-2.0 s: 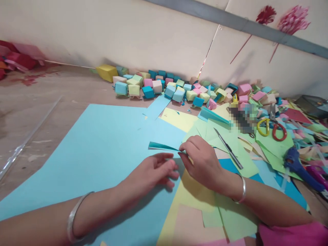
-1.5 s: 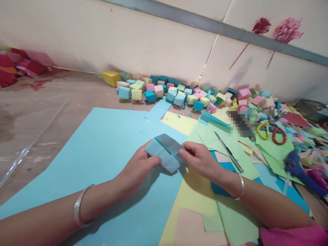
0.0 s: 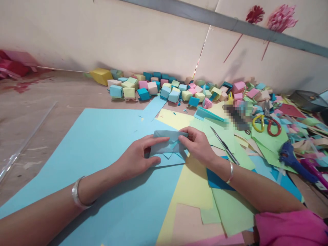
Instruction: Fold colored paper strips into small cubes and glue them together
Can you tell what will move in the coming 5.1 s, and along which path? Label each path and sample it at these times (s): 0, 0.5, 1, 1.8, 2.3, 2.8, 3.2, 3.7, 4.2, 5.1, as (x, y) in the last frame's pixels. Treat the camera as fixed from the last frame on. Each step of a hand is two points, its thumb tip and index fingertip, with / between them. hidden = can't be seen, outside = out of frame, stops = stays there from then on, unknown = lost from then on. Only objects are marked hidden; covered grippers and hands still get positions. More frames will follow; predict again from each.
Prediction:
small light blue folded paper: (169, 147) (166, 145) (166, 148) (164, 145) (164, 142) (164, 142) (163, 140) (163, 142) (165, 149) (164, 157)
left hand: (161, 157)/(169, 141) (161, 155)/(165, 135) (155, 152)/(162, 139) unknown
right hand: (180, 137)/(178, 135) (185, 142)/(181, 150) (185, 145)/(184, 147) (180, 165)/(180, 154) (176, 148)/(183, 151) (176, 152)/(182, 147) (187, 151)/(190, 146) (187, 150)/(185, 148) (181, 147)/(177, 135) (187, 156)/(176, 164)

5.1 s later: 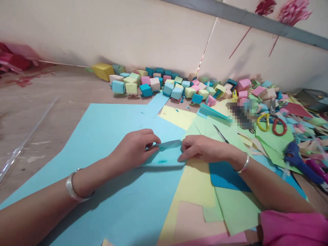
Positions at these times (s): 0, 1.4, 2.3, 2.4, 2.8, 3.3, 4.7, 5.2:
small light blue folded paper: (166, 154) (174, 162) (160, 163) (159, 158) (163, 150) (162, 134) (166, 161) (167, 163)
left hand: (156, 146)/(158, 148) (162, 173)/(162, 161) (142, 185)/(125, 182) (136, 180)/(123, 183) (160, 170)/(137, 176) (161, 144)/(168, 139) (171, 151)/(170, 151) (169, 151)/(169, 153)
right hand: (189, 153)/(178, 161) (196, 157)/(193, 163) (188, 159)/(187, 165) (187, 159)/(187, 164) (188, 149)/(190, 156) (185, 143)/(195, 153) (179, 147)/(175, 147) (174, 149)/(177, 148)

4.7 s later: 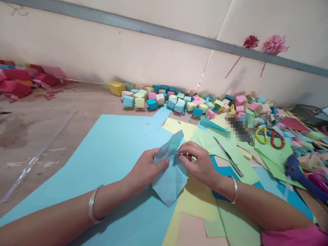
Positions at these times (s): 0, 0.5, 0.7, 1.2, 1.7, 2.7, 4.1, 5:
small light blue folded paper: (170, 169) (170, 172) (167, 173) (174, 165) (173, 169) (182, 184) (180, 179) (180, 178)
left hand: (175, 160)/(174, 160) (173, 159)/(172, 162) (169, 157)/(169, 160) (167, 156)/(168, 152) (168, 161)/(174, 158) (176, 160)/(174, 161) (169, 154)/(166, 158) (171, 156)/(170, 157)
right hand: (182, 157)/(178, 156) (178, 159)/(180, 158) (178, 161)/(180, 162) (182, 151)/(185, 152) (179, 160)/(178, 157) (178, 162)/(174, 164) (182, 156)/(186, 155) (180, 158)/(183, 149)

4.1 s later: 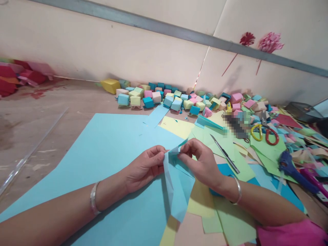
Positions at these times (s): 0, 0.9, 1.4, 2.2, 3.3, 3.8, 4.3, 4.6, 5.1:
small light blue folded paper: (178, 178) (178, 177) (180, 184) (177, 184) (177, 182) (180, 187) (178, 191) (175, 180) (179, 190)
left hand: (166, 153)/(163, 157) (168, 155)/(168, 157) (171, 163)/(170, 165) (172, 170)/(174, 171) (171, 167)/(171, 167) (174, 174)/(171, 167) (164, 169)/(174, 170) (162, 169)/(169, 169) (168, 163)/(171, 165)
right hand: (180, 154)/(183, 154) (178, 157)/(180, 147) (175, 164)/(172, 163) (176, 169)/(173, 169) (177, 168)/(169, 167) (175, 164)/(171, 154) (180, 168)/(167, 152) (194, 152)/(183, 145) (180, 165)/(182, 161)

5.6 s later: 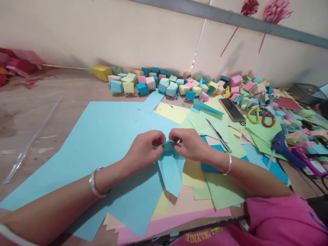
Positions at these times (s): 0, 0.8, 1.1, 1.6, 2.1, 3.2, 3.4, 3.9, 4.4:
small light blue folded paper: (171, 168) (167, 172) (165, 173) (168, 173) (166, 173) (166, 172) (166, 173) (168, 176) (164, 176)
left hand: (158, 147)/(163, 147) (160, 147)/(166, 151) (159, 149)/(166, 153) (163, 150)/(163, 151) (162, 149)/(164, 152) (161, 146)/(163, 153) (158, 146)/(161, 153) (159, 152)/(161, 161) (162, 150)/(161, 155)
right hand: (179, 146)/(175, 145) (176, 146)/(172, 147) (175, 146)/(178, 152) (175, 149)/(177, 153) (177, 148)/(177, 153) (176, 145)/(177, 154) (179, 147)/(177, 156) (172, 150)/(176, 160) (173, 147)/(177, 154)

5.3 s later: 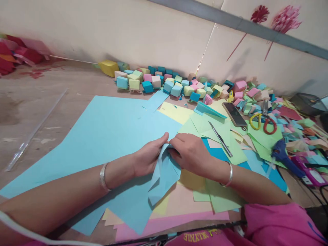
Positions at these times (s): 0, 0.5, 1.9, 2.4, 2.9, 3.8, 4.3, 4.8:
small light blue folded paper: (164, 174) (162, 174) (163, 124) (165, 125) (158, 111) (165, 115) (166, 116) (160, 117)
left hand: (170, 133)/(178, 153) (170, 132)/(184, 154) (160, 133)/(161, 131) (161, 134)/(162, 131) (156, 124)/(157, 118) (163, 123)/(159, 120) (170, 127)/(167, 118) (163, 124)/(163, 120)

